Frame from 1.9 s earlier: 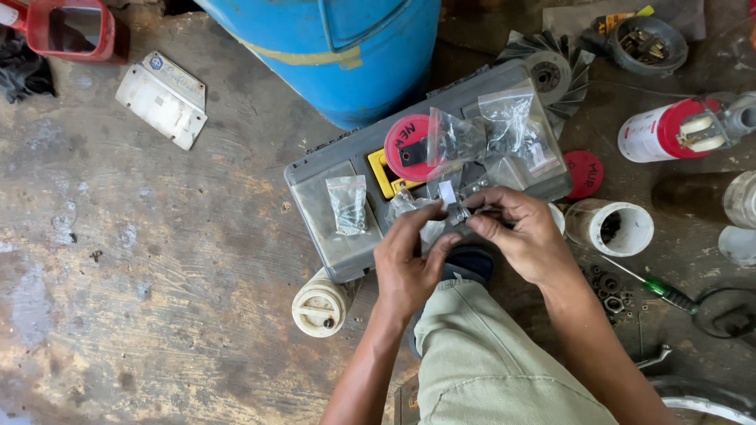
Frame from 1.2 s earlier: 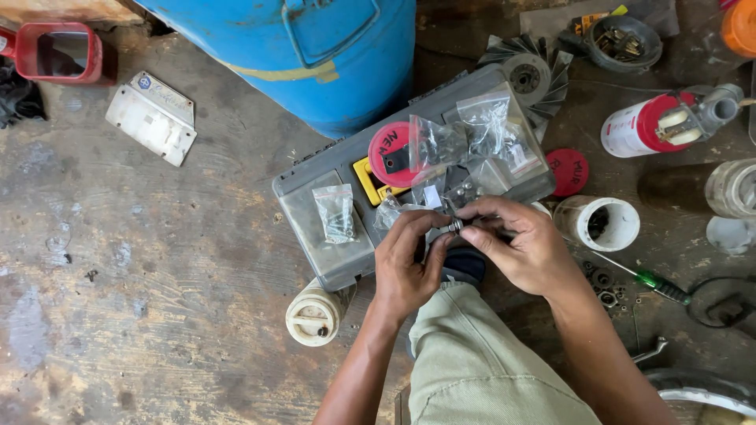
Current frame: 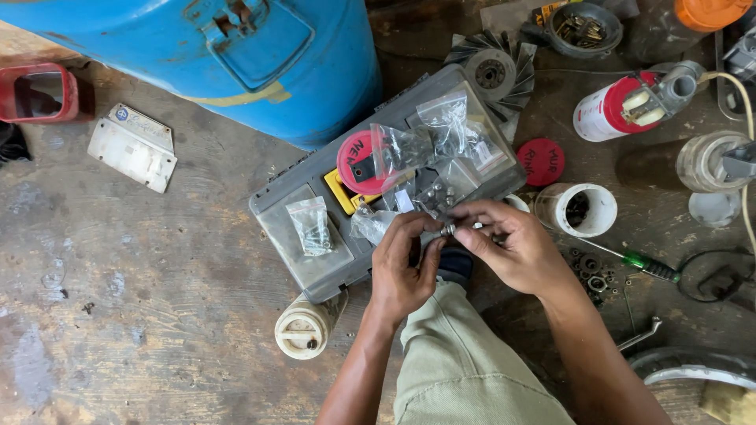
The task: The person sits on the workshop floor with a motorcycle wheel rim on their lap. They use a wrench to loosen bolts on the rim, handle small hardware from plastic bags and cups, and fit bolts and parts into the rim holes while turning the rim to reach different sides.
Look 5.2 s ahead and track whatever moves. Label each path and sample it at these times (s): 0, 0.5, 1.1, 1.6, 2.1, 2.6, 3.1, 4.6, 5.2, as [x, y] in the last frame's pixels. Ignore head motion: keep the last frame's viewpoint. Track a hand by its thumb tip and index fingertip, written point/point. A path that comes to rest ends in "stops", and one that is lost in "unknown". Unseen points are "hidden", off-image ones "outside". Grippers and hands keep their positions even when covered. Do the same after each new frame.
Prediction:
small silver bolt: [450, 229] [452, 232] [473, 239] [487, 238] [490, 237] [490, 235] [489, 235] [509, 235] outside
left hand: [441, 234]/[438, 223] [452, 236]/[448, 221] [474, 242]/[475, 229] [485, 243]/[487, 230] [490, 241]/[492, 230] [488, 239]/[491, 226] [490, 239]/[492, 227] [505, 241]/[514, 227] outside
right hand: [462, 235]/[453, 218] [468, 236]/[459, 220] [495, 243]/[487, 228] [505, 241]/[498, 231] [509, 238]/[501, 229] [507, 234]/[498, 230] [508, 236]/[499, 230] [532, 233]/[518, 236] outside

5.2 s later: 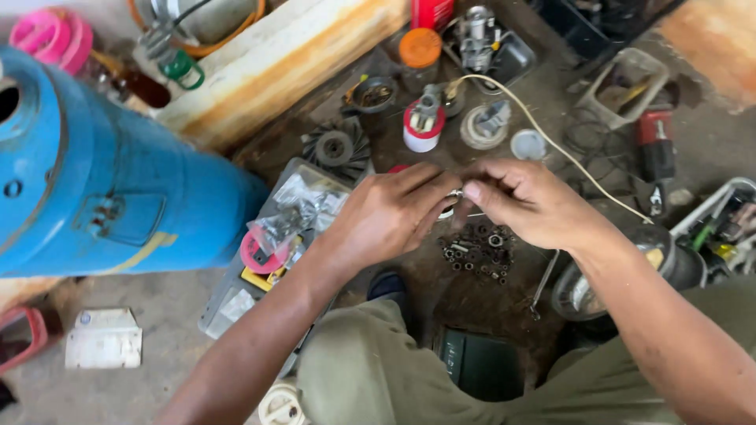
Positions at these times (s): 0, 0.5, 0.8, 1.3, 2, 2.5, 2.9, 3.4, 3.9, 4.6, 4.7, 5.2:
silver wheel rim: [612, 274] [612, 274] [612, 274] [612, 274] [612, 274] [612, 274] [612, 274] [646, 295] [652, 258] [729, 305] [717, 308] [704, 301]
small silver bolt: [456, 192] [594, 223] [652, 229] [705, 218] [723, 212] outside [755, 225] outside outside outside outside outside
left hand: [445, 196]/[456, 178] [582, 230]/[600, 211] [647, 236]/[664, 221] [701, 219]/[723, 208] [581, 203]/[578, 195] [492, 210]/[487, 211] [490, 215]/[490, 205] [676, 298]/[622, 308] [631, 229]/[610, 250] [601, 215]/[623, 255] [596, 221]/[628, 244] [583, 220]/[630, 227]
right hand: [468, 192]/[456, 196] [604, 238]/[580, 233] [684, 235]/[645, 242] [709, 228]/[700, 224] [725, 225]/[721, 212] outside outside outside outside outside outside outside

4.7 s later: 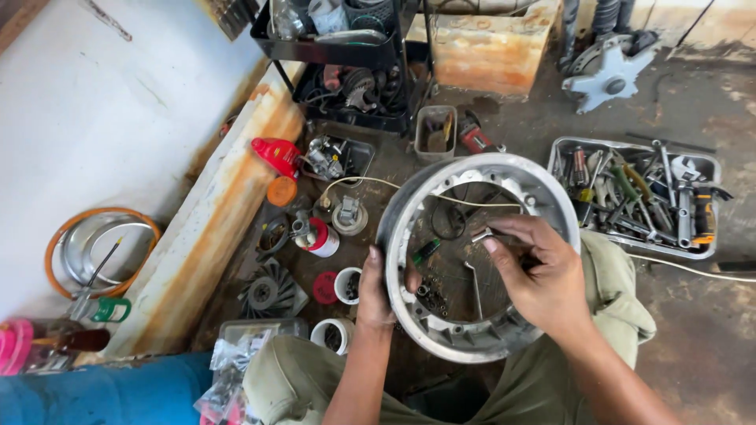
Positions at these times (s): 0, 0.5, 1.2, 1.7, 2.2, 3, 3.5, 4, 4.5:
silver wheel rim: [480, 257] [469, 258] [436, 247] [422, 247] [416, 247] [438, 240] [481, 269] stops
small silver bolt: [482, 235] [480, 245] hidden hidden hidden [431, 279] [448, 236] [418, 246] [423, 238]
left hand: [366, 248]/[412, 246] [358, 252]/[402, 235] [460, 280]/[439, 252] [468, 278]/[435, 244] [438, 261]/[406, 228] [355, 252]/[377, 247] [374, 267]/[403, 259] [372, 260]/[395, 278] [370, 253]/[407, 265]
right hand: [492, 243]/[496, 224] [491, 250]/[494, 236] [497, 225]/[485, 210] [457, 242]/[454, 216] [487, 225]/[479, 218] [440, 285]/[451, 272] [450, 244]/[452, 230] [423, 246]/[419, 240] [431, 242]/[428, 232]

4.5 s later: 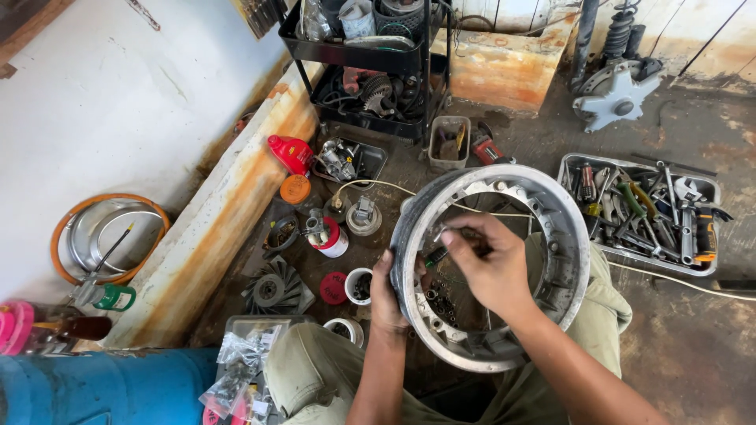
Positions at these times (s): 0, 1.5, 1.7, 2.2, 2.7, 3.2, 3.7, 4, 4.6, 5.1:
silver wheel rim: [490, 268] [493, 267] [495, 266] [434, 242] [414, 269] [398, 284] [442, 246] [455, 256] [449, 255] [458, 263]
left hand: [381, 249]/[416, 263] [386, 245]/[404, 265] [388, 245]/[403, 260] [401, 250]/[408, 234] [500, 305]/[448, 273] [490, 313]/[428, 272] [358, 264]/[365, 253] [366, 262]/[375, 270] [369, 267]/[376, 270] [376, 274]/[382, 270]
right hand: [447, 237]/[445, 227] [436, 220]/[439, 231] [458, 218]/[457, 238] [455, 195]/[436, 206] [519, 221]/[474, 217] [506, 228]/[456, 230] [414, 226]/[383, 214] [428, 248]/[391, 225] [448, 247]/[411, 224] [440, 284]/[420, 286]

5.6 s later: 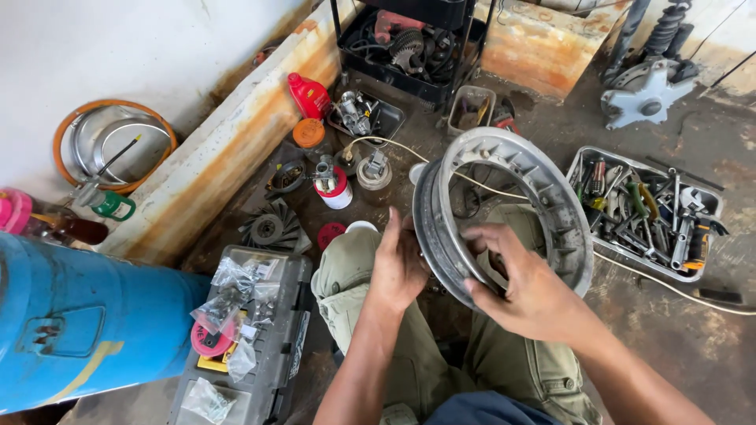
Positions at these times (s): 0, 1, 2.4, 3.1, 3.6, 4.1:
silver wheel rim: [501, 220] [504, 242] [475, 250] stops
left hand: [392, 214]/[427, 215] [405, 244]/[410, 264] [354, 269]/[379, 236] [350, 253]/[365, 240] [347, 260]/[360, 254] [364, 257]/[372, 254]
right hand: [472, 289]/[468, 233] [438, 243]/[425, 242] [390, 290]/[379, 279] [413, 241]/[403, 235] [412, 256]/[407, 245] [412, 252]/[409, 245]

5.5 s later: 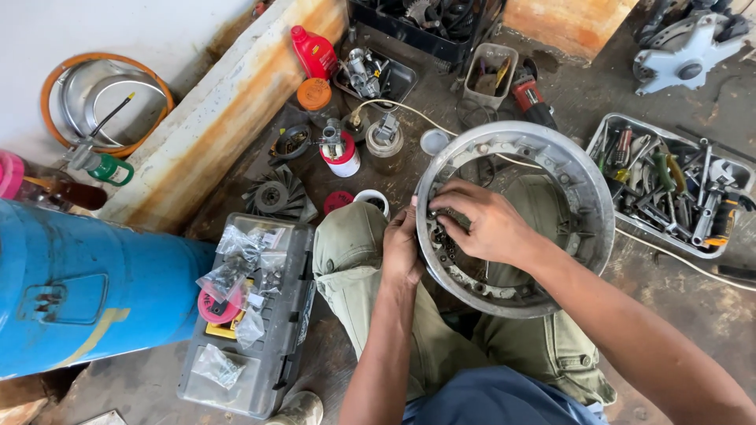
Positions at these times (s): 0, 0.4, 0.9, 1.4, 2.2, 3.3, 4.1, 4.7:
silver wheel rim: [515, 220] [515, 219] [515, 217] [509, 214] [513, 217] [511, 221] [449, 219] [450, 222]
left hand: [413, 198]/[422, 207] [414, 199]/[423, 210] [415, 199]/[424, 210] [411, 198]/[421, 210] [414, 197]/[423, 206] [409, 205]/[416, 214] [357, 218]/[359, 219] [359, 223]/[363, 222]
right hand: [440, 221]/[434, 209] [450, 225]/[438, 206] [469, 222]/[443, 213] [459, 212]/[439, 214] [437, 222]/[436, 206] [440, 228]/[433, 220] [391, 237]/[381, 219] [392, 235]/[380, 224]

